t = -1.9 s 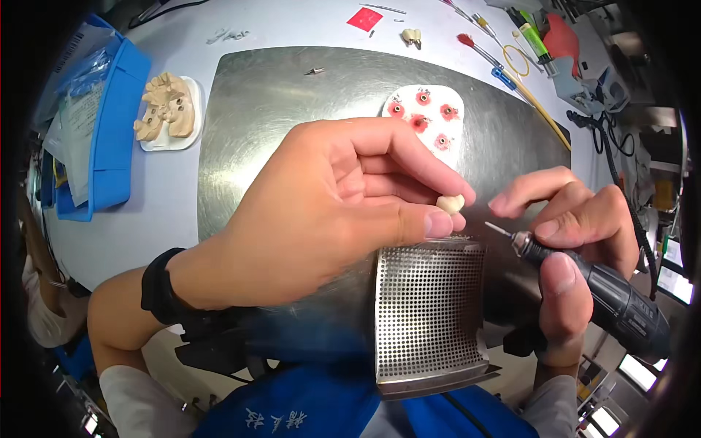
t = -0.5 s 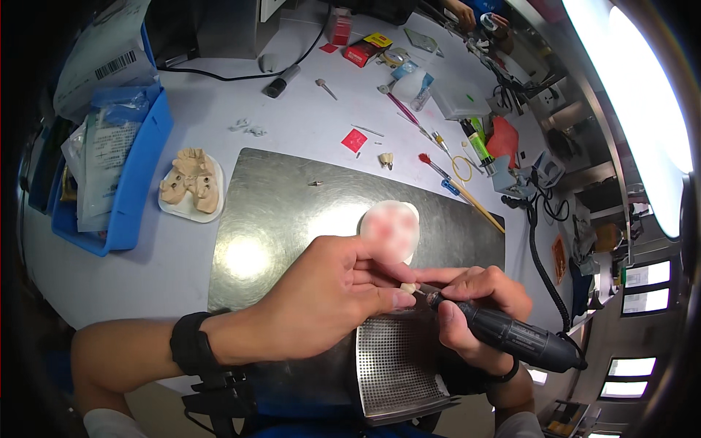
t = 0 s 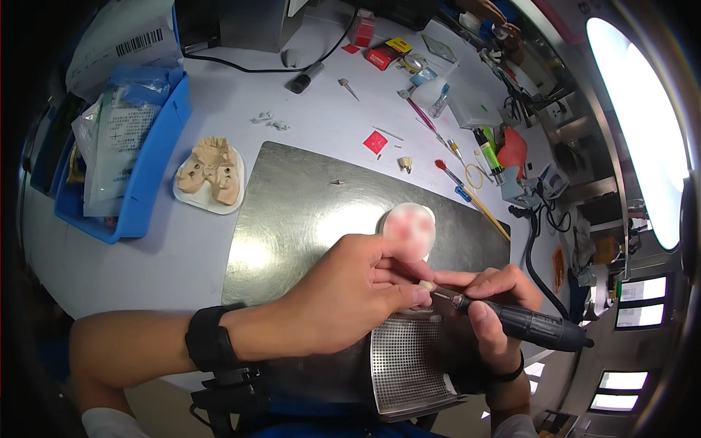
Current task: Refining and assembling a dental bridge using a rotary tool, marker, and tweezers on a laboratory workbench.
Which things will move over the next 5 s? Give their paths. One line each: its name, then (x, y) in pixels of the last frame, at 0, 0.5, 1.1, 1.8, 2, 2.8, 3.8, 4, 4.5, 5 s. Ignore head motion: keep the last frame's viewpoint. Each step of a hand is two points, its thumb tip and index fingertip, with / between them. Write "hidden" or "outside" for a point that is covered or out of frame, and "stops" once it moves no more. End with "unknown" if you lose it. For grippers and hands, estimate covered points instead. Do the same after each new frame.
small ivory dental crown: (427, 286) hidden hidden hidden hidden hidden hidden hidden (424, 288) (399, 284)
black rotary handpiece: (520, 323) (522, 283) (522, 283) (525, 285) (522, 284) (512, 272) (516, 285) (547, 307) (531, 324) (518, 348)
left hand: (430, 294)/(432, 282) (446, 298)/(443, 293) (442, 303)/(443, 295) (440, 298)/(445, 295) (438, 297)/(446, 294) outside (556, 437)/(565, 426) (533, 364)/(539, 353) (420, 286)/(431, 279) (401, 288)/(403, 279)
right hand: (475, 304)/(482, 292) (491, 254)/(490, 233) (485, 253)/(484, 235) (483, 253)/(483, 233) (482, 254)/(481, 234) (478, 244)/(474, 227) (471, 255)/(465, 242) (497, 267)/(492, 254) (496, 310)/(493, 293) (433, 328)/(446, 306)

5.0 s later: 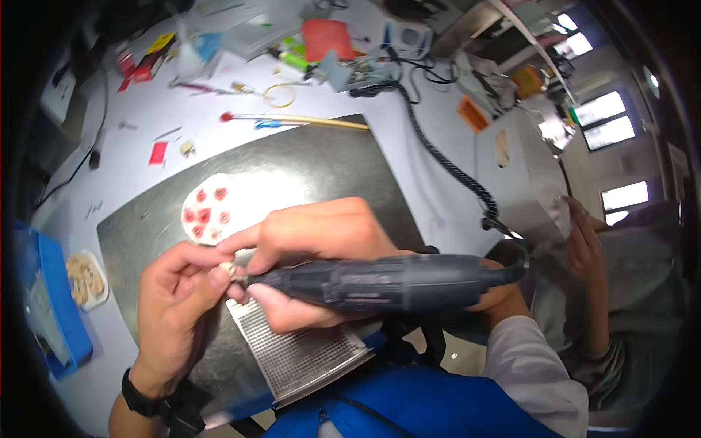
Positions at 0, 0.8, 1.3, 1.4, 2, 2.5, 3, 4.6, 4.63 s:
black rotary handpiece: (367, 285) (317, 246) (342, 171) stops
left hand: (226, 273)/(233, 260) (209, 293)/(200, 279) (189, 285)/(178, 271) (186, 284)/(177, 270) (172, 267)/(169, 254) (177, 243)/(181, 218) (489, 224)/(508, 202) (364, 288)/(337, 276) (346, 311)/(324, 295)
right hand: (270, 296)/(270, 268) (271, 211)/(251, 194) (252, 183)/(252, 178) (251, 185)/(253, 180) (289, 189)/(276, 162) (492, 250)/(489, 231) (517, 225)/(527, 211) (500, 284)/(505, 278) (499, 283)/(504, 277)

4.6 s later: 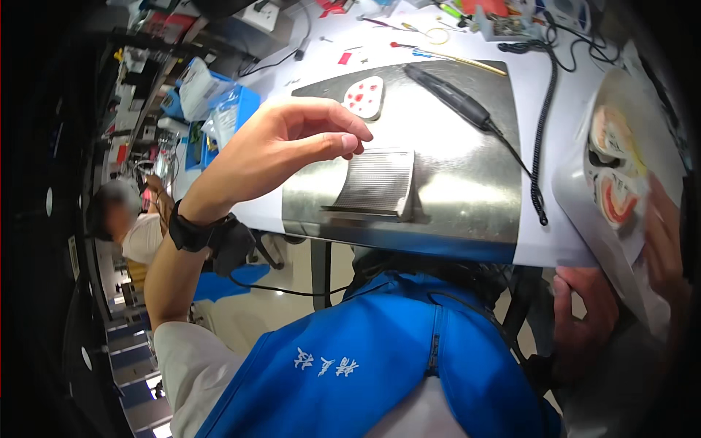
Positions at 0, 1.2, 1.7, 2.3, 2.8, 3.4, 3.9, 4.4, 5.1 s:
labelled dental cast with red gum arch: (616, 198) (625, 208) (656, 160) (631, 161) (632, 214) (632, 198) hidden hidden hidden
curved ivory dental bridge: hidden hidden hidden hidden (657, 177) (660, 139) (537, 123) (452, 136) (482, 133)
left hand: (360, 143)/(369, 143) (607, 218)/(619, 180) (635, 198)/(635, 132) (622, 200)/(624, 125) (612, 230)/(619, 192) (626, 110)/(614, 104) (496, 153)/(501, 126) (470, 172)/(484, 145) (477, 162)/(512, 151)
right hand: (561, 284)/(566, 277) (642, 226)/(646, 194) (644, 232)/(644, 221) (646, 212)/(645, 184) (642, 210)/(648, 176) (662, 240)/(674, 183) (592, 197)/(600, 187) (603, 190)/(600, 185) (592, 181)/(595, 184)

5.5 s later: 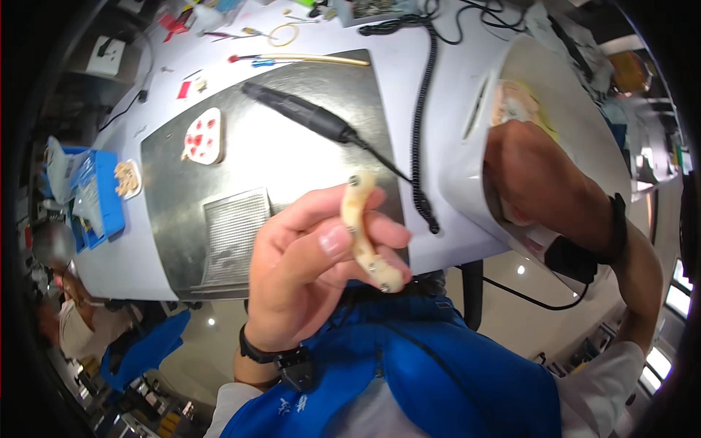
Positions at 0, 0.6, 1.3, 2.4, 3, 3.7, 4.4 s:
small ivory dental crown: (184, 157) (184, 157) (184, 157) hidden hidden (189, 124) (199, 95)
white implant model with red spots: (204, 137) (204, 137) (204, 137) (200, 109) stops
curved ivory dental bridge: (359, 235) (391, 241) (318, 318) (212, 147) (232, 157) (237, 151) (237, 151)
left hand: (337, 217)/(374, 186) (375, 233)/(394, 204) (317, 303)/(342, 248) (210, 135)/(225, 117) (241, 149)/(242, 126) (188, 132)/(189, 126) (189, 126)/(188, 124)
right hand: (508, 175)/(499, 167) (503, 175)/(500, 167) (516, 175)/(510, 170) (509, 173)/(502, 158) (329, 213)/(318, 205) (288, 144)/(283, 136) (409, 224)/(392, 208)

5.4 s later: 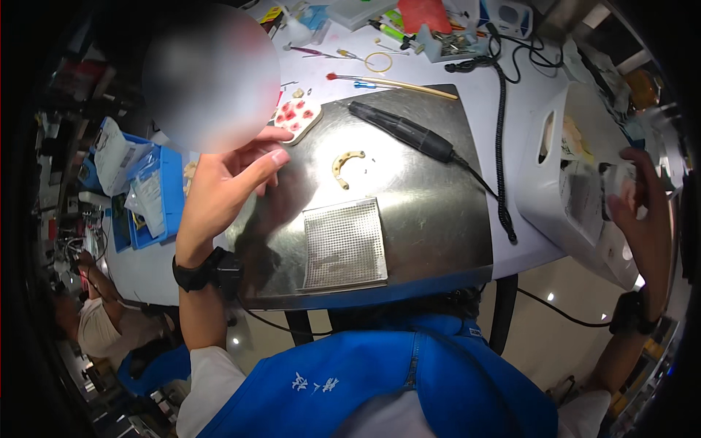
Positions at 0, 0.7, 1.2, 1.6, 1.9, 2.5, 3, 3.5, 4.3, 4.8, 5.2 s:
labelled dental cast with red gum arch: (619, 192) (220, 218) (220, 209) (245, 194) (273, 184) (276, 179) (272, 185) (243, 191) stops
white plastic tub: (580, 181) (580, 181) (584, 184) (579, 147) (591, 126) stops
translucent squeeze bottle: (297, 31) (297, 31) (297, 31) (297, 31) (297, 31) (297, 31) (297, 31) hidden hidden (301, 22) (265, 27)
left hand: (284, 156)/(293, 139) (216, 223)/(229, 190) (246, 228)/(228, 188) (273, 209)/(239, 163) (294, 199)/(257, 162) (316, 196)/(266, 150) (295, 207)/(267, 168) (294, 224)/(258, 158) (289, 59)/(280, 56) (323, 51)/(323, 33) (302, 49)/(287, 28)
right hand: (617, 205)/(630, 161) (504, 246)/(532, 182) (579, 280)/(591, 275) (605, 226)/(616, 217) (570, 242)/(569, 217) (408, 251)/(371, 242) (363, 149)/(361, 141) (228, 341)/(231, 356) (413, 114)/(418, 111) (416, 120)/(416, 111) (353, 31)/(354, 28)

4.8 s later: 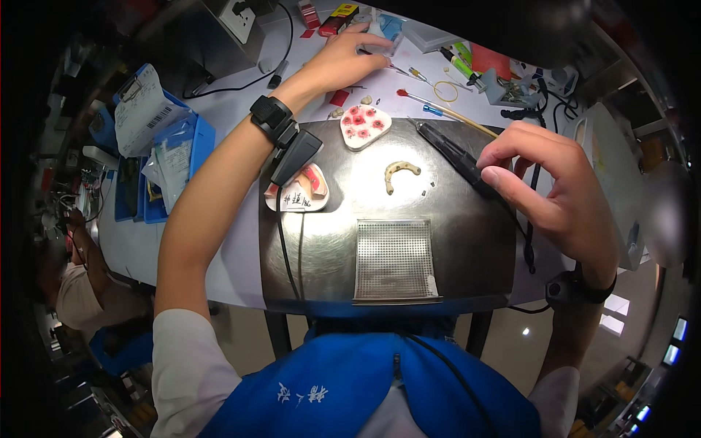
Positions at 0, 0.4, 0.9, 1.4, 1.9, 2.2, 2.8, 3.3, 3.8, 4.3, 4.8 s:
black rotary handpiece: (456, 155) (456, 155) (456, 155) (456, 155) (456, 155) (456, 155) (456, 155) (453, 156) (471, 128) (471, 128) (488, 129)
flat blue packet: (389, 26) (389, 26) (389, 26) (384, 32) (385, 34) (397, 21) (471, 204) (475, 223) stops
translucent squeeze bottle: (375, 30) (339, 23) (326, 32) (326, 39) stops
left hand: (389, 64)/(388, 46) (373, 57)/(354, 31) (356, 65)/(338, 44) (318, 87)/(321, 64) (283, 220)/(273, 174) (314, 220)/(292, 160) (307, 218)/(291, 158) (401, 215)/(418, 187) (405, 194)/(426, 153) (425, 194)/(430, 160) (420, 182)/(425, 154)
right hand: (501, 166)/(498, 158) (433, 58)/(432, 54) (409, 46)/(406, 34) (396, 48)/(398, 36) (397, 46)/(400, 41) (416, 14)/(426, 6) (510, 216)/(510, 205) (479, 165)/(480, 144) (468, 172)/(464, 161) (444, 185)/(441, 177) (497, 141)/(499, 122)

